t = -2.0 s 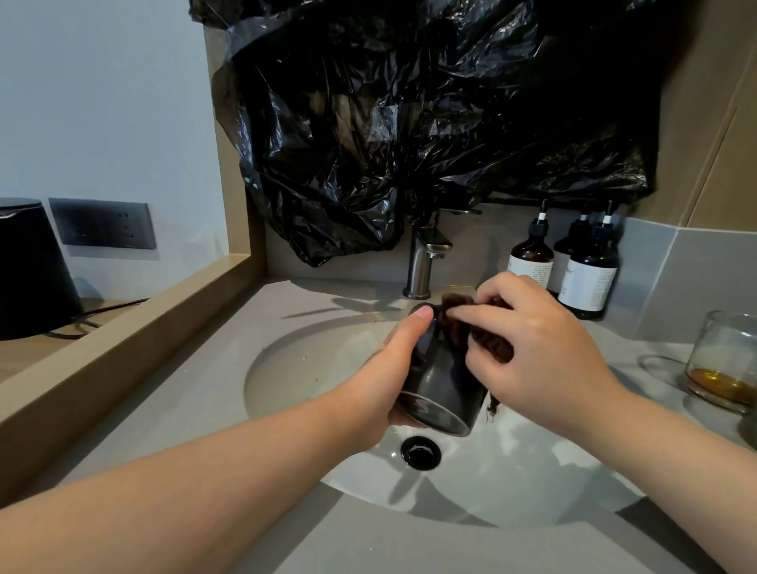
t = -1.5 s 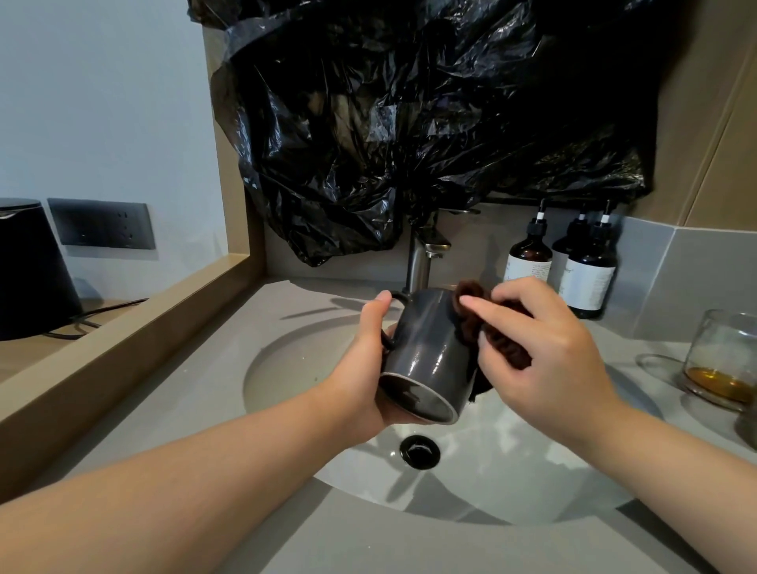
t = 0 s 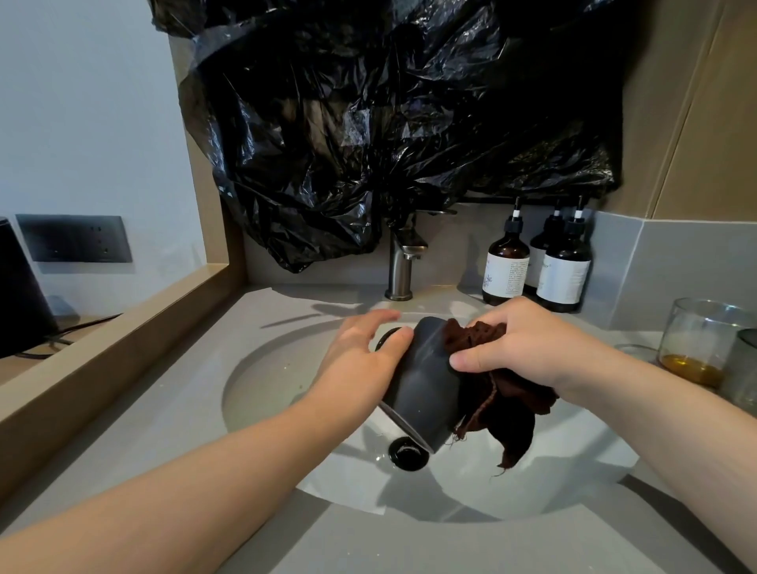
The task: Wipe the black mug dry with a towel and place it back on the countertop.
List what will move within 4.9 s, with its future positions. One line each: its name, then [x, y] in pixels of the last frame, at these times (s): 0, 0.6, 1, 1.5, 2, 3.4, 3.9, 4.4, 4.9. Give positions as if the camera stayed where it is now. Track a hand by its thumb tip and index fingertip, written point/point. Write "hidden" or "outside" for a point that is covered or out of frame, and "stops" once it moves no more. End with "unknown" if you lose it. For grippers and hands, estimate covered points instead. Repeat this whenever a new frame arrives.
black mug: [423, 381] [421, 396] [422, 385] [413, 368] [418, 375] [422, 321] [430, 359] stops
dark brown towel: [500, 394] [488, 402] [459, 326] [447, 330] [464, 332] [498, 340] [508, 377] [494, 373] [453, 305]
left hand: [408, 321]/[407, 308] [408, 326]/[428, 358] [391, 326]/[416, 369] [384, 305]/[423, 352] [402, 308]/[434, 357] [400, 263]/[434, 314] [409, 301]/[431, 348] [428, 305]/[437, 340] [407, 294]/[431, 336]
right hand: [444, 364]/[458, 364] [421, 365]/[447, 371] [445, 309]/[439, 302] [426, 319]/[422, 310] [435, 321]/[437, 311] [471, 276]/[457, 266] [459, 340]/[459, 328] [458, 286]/[456, 301] [433, 297]/[429, 292]

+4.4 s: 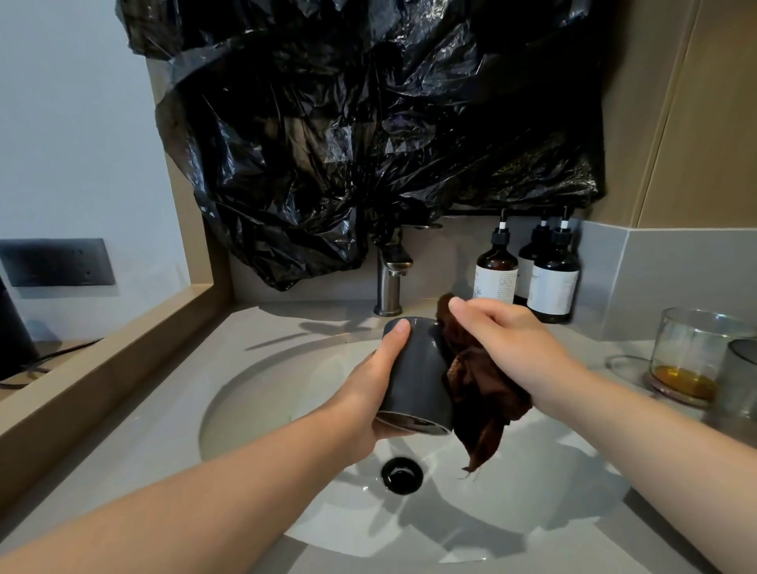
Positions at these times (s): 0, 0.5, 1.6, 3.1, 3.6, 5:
dark brown towel: [483, 394] [438, 324] [475, 391] [493, 409] [496, 428] [486, 434]
left hand: [413, 325]/[425, 359] [393, 313]/[419, 355] [387, 315]/[421, 357] [415, 328]/[424, 358] [412, 324]/[431, 358] [416, 317]/[417, 356]
right hand: [442, 305]/[442, 320] [417, 318]/[414, 311] [444, 324]/[446, 325] [444, 323]/[439, 322] [441, 333]/[441, 335] [453, 339]/[464, 359]

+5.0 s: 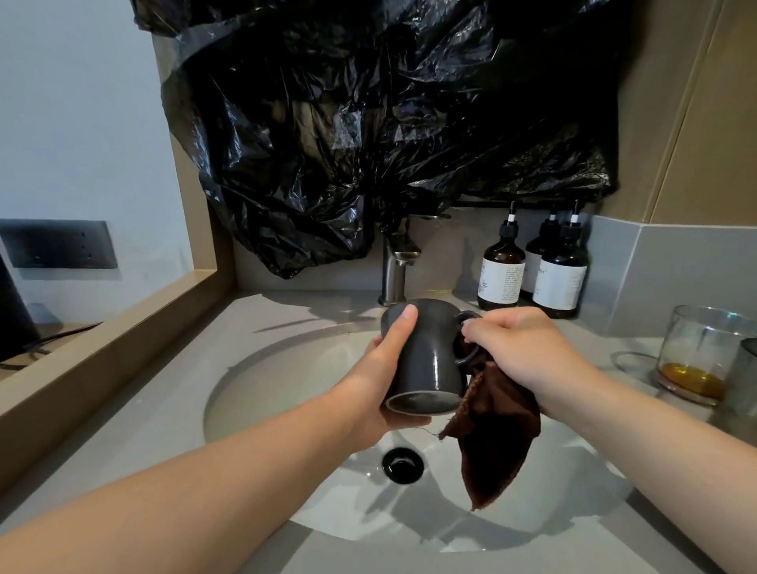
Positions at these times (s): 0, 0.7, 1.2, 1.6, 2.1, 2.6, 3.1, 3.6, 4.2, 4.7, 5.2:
black mug: [426, 356] [419, 364] [425, 367] [396, 342] [418, 356] [420, 354] [397, 345] [402, 336] [423, 351] [404, 336] [412, 342]
dark brown towel: [492, 426] [452, 342] [501, 417] [464, 439] [515, 368] [506, 401] [477, 423] [495, 430] [497, 400] [454, 431] [475, 434]
left hand: [425, 306]/[422, 347] [417, 315]/[411, 344] [424, 317]/[409, 339] [371, 297]/[409, 333] [409, 309]/[410, 336] [410, 305]/[416, 329] [376, 295]/[411, 336] [377, 291]/[404, 322] [411, 304]/[411, 319] [396, 289]/[379, 300] [406, 297]/[384, 299]
right hand: [461, 330]/[472, 350] [444, 340]/[442, 340] [447, 324]/[440, 316] [426, 359]/[420, 357] [480, 288]/[473, 280] [471, 306]/[460, 301] [432, 361]/[427, 355] [457, 342]/[457, 336] [474, 310]/[470, 306] [445, 330]/[433, 311] [438, 342]/[439, 338]

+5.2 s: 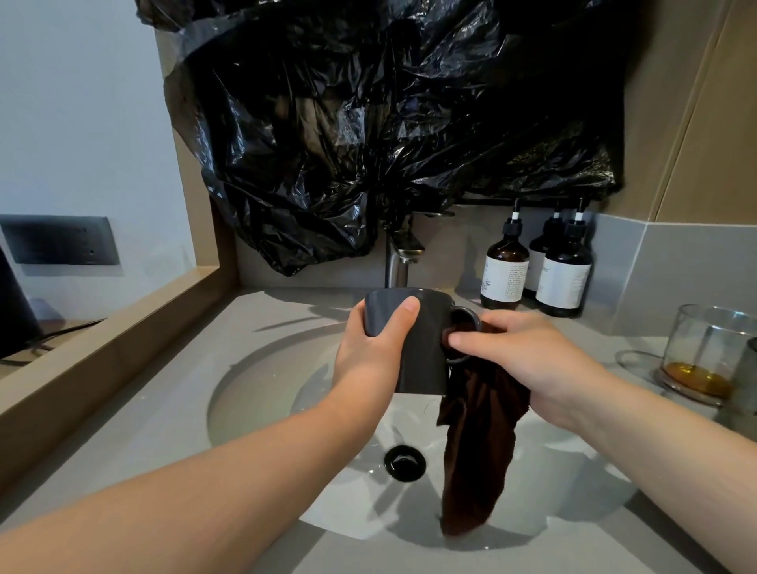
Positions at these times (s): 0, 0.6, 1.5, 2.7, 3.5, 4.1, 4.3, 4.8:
black mug: [415, 340] [418, 339] [431, 366] [465, 411] [442, 373] [445, 387] [441, 376] [451, 378]
dark brown towel: [479, 432] [492, 441] [515, 441] [528, 419] [492, 412] [506, 413] [504, 422] [514, 414]
left hand: [410, 294]/[387, 296] [417, 288]/[400, 297] [415, 314]/[445, 357] [459, 409]/[445, 418] [419, 355]/[414, 377] [426, 355]/[423, 376] [419, 357]/[413, 381] [427, 350]/[419, 376]
right hand: [442, 340]/[443, 336] [439, 348]/[445, 338] [470, 355]/[464, 351] [476, 331]/[475, 321] [450, 322]/[432, 313] [449, 342]/[450, 333] [468, 358]/[467, 349] [490, 329]/[492, 324]

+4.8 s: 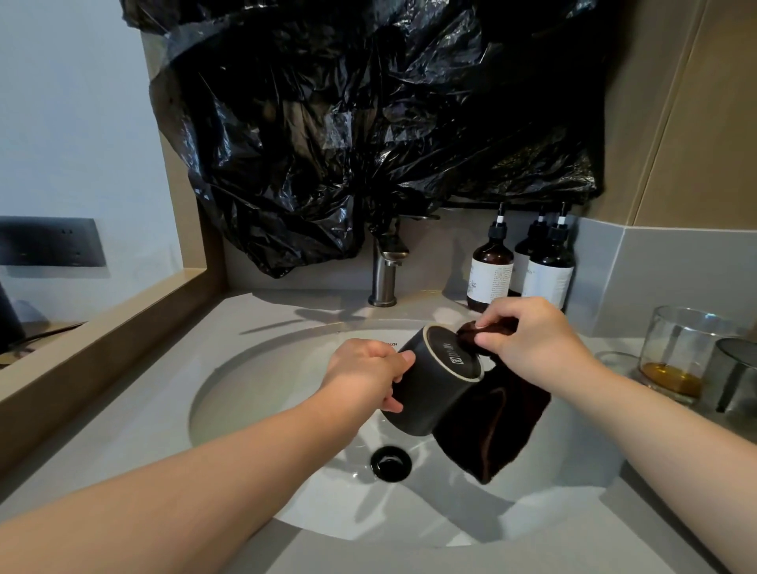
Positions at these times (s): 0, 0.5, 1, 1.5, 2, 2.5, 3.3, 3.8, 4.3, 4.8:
black mug: [433, 379] [426, 377] [429, 383] [420, 360] [393, 341] [430, 346] [464, 396] [466, 362] [451, 373] [433, 347]
dark brown towel: [493, 414] [506, 407] [491, 410] [503, 374] [486, 444] [511, 446] [550, 452] [549, 447] [542, 453] [539, 352]
left hand: [410, 351]/[401, 377] [402, 350]/[392, 377] [413, 350]/[400, 378] [383, 339]/[381, 359] [355, 331]/[357, 346] [386, 335]/[386, 354] [454, 421]/[449, 330] [467, 404]/[456, 313] [477, 445]/[454, 284] [463, 404]/[418, 273]
right hand: [472, 330]/[473, 326] [453, 337]/[451, 331] [450, 345]/[446, 336] [474, 298]/[477, 285] [446, 368]/[435, 363] [467, 351]/[472, 347] [495, 379]/[510, 379] [493, 383]/[505, 382] [467, 382]/[486, 394] [515, 227]/[516, 262]

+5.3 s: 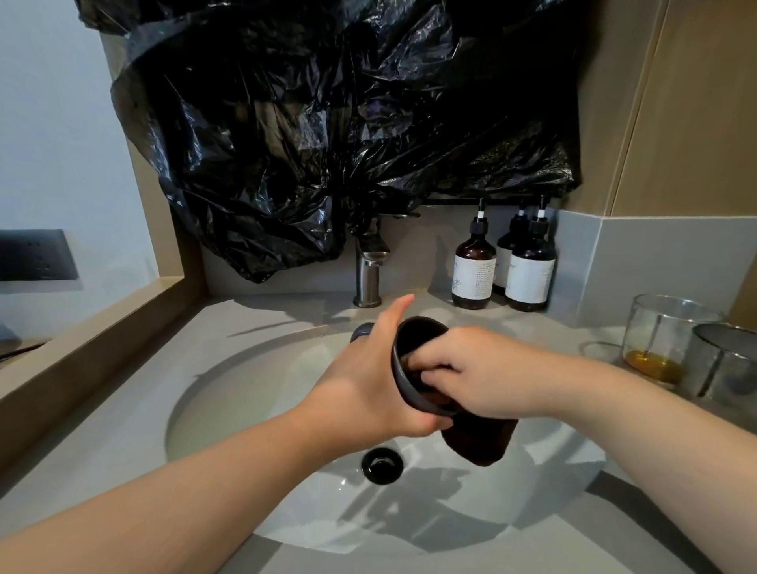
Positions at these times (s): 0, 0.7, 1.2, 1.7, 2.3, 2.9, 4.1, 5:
black mug: [414, 361] [424, 376] [421, 371] [405, 353] [406, 353] [413, 359] [419, 365] [413, 355]
dark brown towel: [478, 432] [485, 458] [484, 427] [470, 388] [451, 396] [464, 417] [474, 441] [477, 447]
left hand: [449, 420]/[413, 284] [451, 435]/[429, 297] [444, 426]/[423, 293] [435, 397]/[392, 278] [440, 399]/[393, 274] [452, 404]/[392, 273] [456, 415]/[400, 272] [442, 408]/[400, 265]
right hand: [419, 377]/[421, 402] [440, 408]/[444, 430] [481, 385]/[429, 414] [462, 341]/[417, 348] [440, 345]/[423, 325] [424, 332]/[420, 313] [429, 357]/[433, 353] [411, 343]/[403, 350]

